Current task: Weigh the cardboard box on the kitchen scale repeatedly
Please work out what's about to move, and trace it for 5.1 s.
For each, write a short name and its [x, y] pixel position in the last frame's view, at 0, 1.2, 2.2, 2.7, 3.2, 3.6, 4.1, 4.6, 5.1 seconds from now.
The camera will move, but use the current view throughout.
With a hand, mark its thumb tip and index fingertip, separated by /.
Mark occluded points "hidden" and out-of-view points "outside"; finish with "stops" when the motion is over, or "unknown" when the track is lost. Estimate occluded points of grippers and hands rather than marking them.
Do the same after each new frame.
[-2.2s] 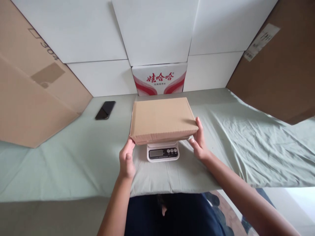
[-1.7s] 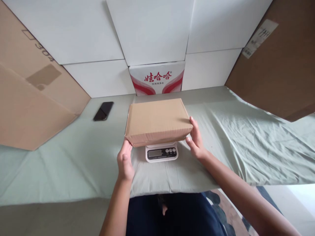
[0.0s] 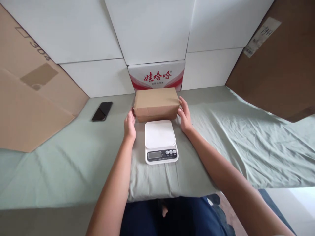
small brown cardboard box: [157, 104] [157, 98] [158, 122] [158, 122] [159, 122] [158, 95] [159, 104] stops
left hand: [128, 112]/[133, 106] [128, 121]/[135, 110] [126, 154]/[132, 135] [120, 155]/[127, 134] [125, 156]/[132, 135] [128, 112]/[138, 106] [127, 112]/[132, 106] [131, 113]/[137, 108] [133, 113]/[139, 109]
right hand: [179, 109]/[179, 98] [183, 112]/[185, 95] [191, 139]/[191, 120] [193, 138]/[194, 118] [192, 139]/[191, 119] [185, 108]/[184, 91] [180, 107]/[183, 96] [180, 110]/[180, 97] [178, 109]/[180, 97]

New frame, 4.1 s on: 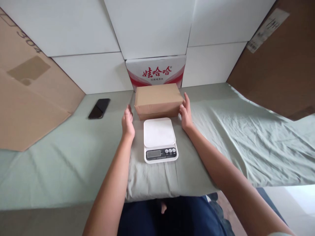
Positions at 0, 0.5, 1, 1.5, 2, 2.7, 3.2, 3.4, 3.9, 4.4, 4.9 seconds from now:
small brown cardboard box: [158, 101] [158, 101] [158, 101] [158, 100] [160, 102] [158, 121] [158, 120] [157, 120] [156, 94] [155, 101] [155, 102]
left hand: [125, 109]/[130, 103] [129, 110]/[136, 105] [131, 111]/[137, 106] [132, 110]/[138, 106] [126, 131]/[132, 113] [122, 153]/[131, 131] [117, 152]/[125, 130] [121, 152]/[131, 132] [125, 109]/[135, 103] [123, 110]/[134, 106] [118, 110]/[129, 105]
right hand: [180, 105]/[183, 92] [180, 107]/[181, 93] [179, 106]/[180, 94] [177, 106]/[177, 95] [179, 122]/[192, 100] [182, 139]/[191, 115] [188, 135]/[194, 113] [185, 137]/[189, 114] [185, 104]/[186, 87] unknown

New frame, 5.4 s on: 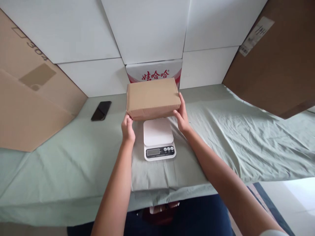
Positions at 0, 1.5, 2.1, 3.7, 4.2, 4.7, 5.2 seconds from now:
small brown cardboard box: [153, 99] [156, 122] [155, 98] [155, 97] [155, 116] [153, 119] [153, 119]
left hand: [127, 118]/[134, 111] [120, 150]/[129, 132] [118, 126]/[132, 116] [131, 115]/[136, 111] [129, 144]/[134, 130] [124, 147]/[128, 131] [118, 146]/[126, 130]
right hand: [174, 112]/[178, 94] [185, 133]/[187, 113] [185, 116]/[187, 94] [175, 110]/[179, 92] [181, 132]/[186, 111] [180, 133]/[181, 113] [184, 130]/[184, 110]

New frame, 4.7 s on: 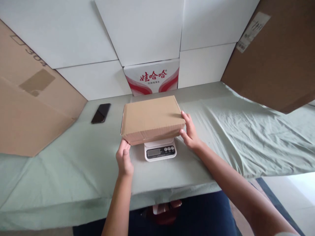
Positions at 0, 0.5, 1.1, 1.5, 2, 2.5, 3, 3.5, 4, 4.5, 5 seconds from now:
small brown cardboard box: [152, 119] [152, 120] [151, 100] [152, 102] [152, 103] [152, 103] [152, 102] [155, 114] [155, 121] stops
left hand: [124, 148]/[128, 133] [118, 148]/[125, 131] [122, 121]/[128, 114] [130, 113]/[135, 110] [111, 113]/[118, 107] [121, 113]/[128, 108] [129, 114]/[133, 109] [127, 149]/[131, 131] [129, 152]/[131, 135] [121, 152]/[123, 133] [125, 152]/[129, 135]
right hand: [180, 132]/[180, 112] [183, 129]/[183, 109] [180, 111]/[180, 92] [170, 105]/[171, 94] [181, 102]/[184, 92] [173, 106]/[173, 95] [171, 107]/[172, 94] [181, 134]/[186, 113] [182, 137]/[185, 116] [186, 134]/[190, 113] [185, 134]/[186, 114]

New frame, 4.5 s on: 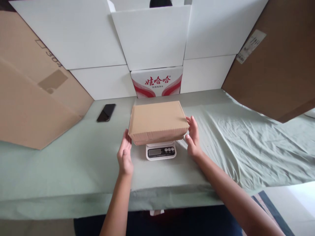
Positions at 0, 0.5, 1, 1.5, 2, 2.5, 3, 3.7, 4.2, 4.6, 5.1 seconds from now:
small brown cardboard box: [158, 122] [158, 122] [158, 116] [157, 103] [157, 105] [157, 105] [157, 105] [160, 120] stops
left hand: [124, 149]/[126, 131] [128, 149]/[132, 134] [125, 144]/[131, 128] [135, 114]/[139, 110] [107, 114]/[113, 109] [127, 112]/[135, 108] [131, 114]/[138, 108] [126, 153]/[137, 134] [121, 151]/[129, 131] [112, 151]/[121, 131] [119, 150]/[127, 130]
right hand: [185, 135]/[190, 117] [184, 136]/[187, 117] [186, 131]/[189, 111] [173, 109]/[176, 97] [188, 104]/[195, 96] [178, 108]/[179, 98] [175, 110]/[177, 97] [184, 139]/[190, 119] [188, 134]/[194, 116] [196, 129]/[202, 111] [191, 131]/[191, 114]

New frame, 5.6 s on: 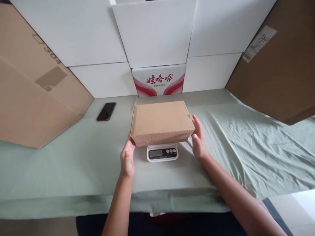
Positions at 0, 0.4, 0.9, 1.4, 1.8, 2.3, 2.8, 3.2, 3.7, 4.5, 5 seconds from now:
small brown cardboard box: [161, 123] [159, 107] [158, 106] [158, 106] [158, 106] [158, 106] [158, 104] [162, 122] [161, 123] [161, 123] [157, 103]
left hand: [125, 151]/[133, 133] [122, 129]/[134, 117] [135, 114]/[140, 111] [120, 113]/[126, 109] [129, 113]/[135, 109] [135, 113]/[140, 110] [130, 125]/[135, 113] [129, 154]/[137, 136] [130, 151]/[135, 134] [125, 150]/[133, 133] [120, 124]/[130, 113]
right hand: [192, 135]/[194, 117] [188, 120]/[190, 102] [174, 109]/[177, 99] [196, 104]/[201, 97] [180, 107]/[181, 100] [176, 109]/[176, 100] [178, 118]/[182, 101] [186, 142]/[190, 123] [185, 141]/[188, 122] [193, 133]/[195, 117] [182, 116]/[185, 97]

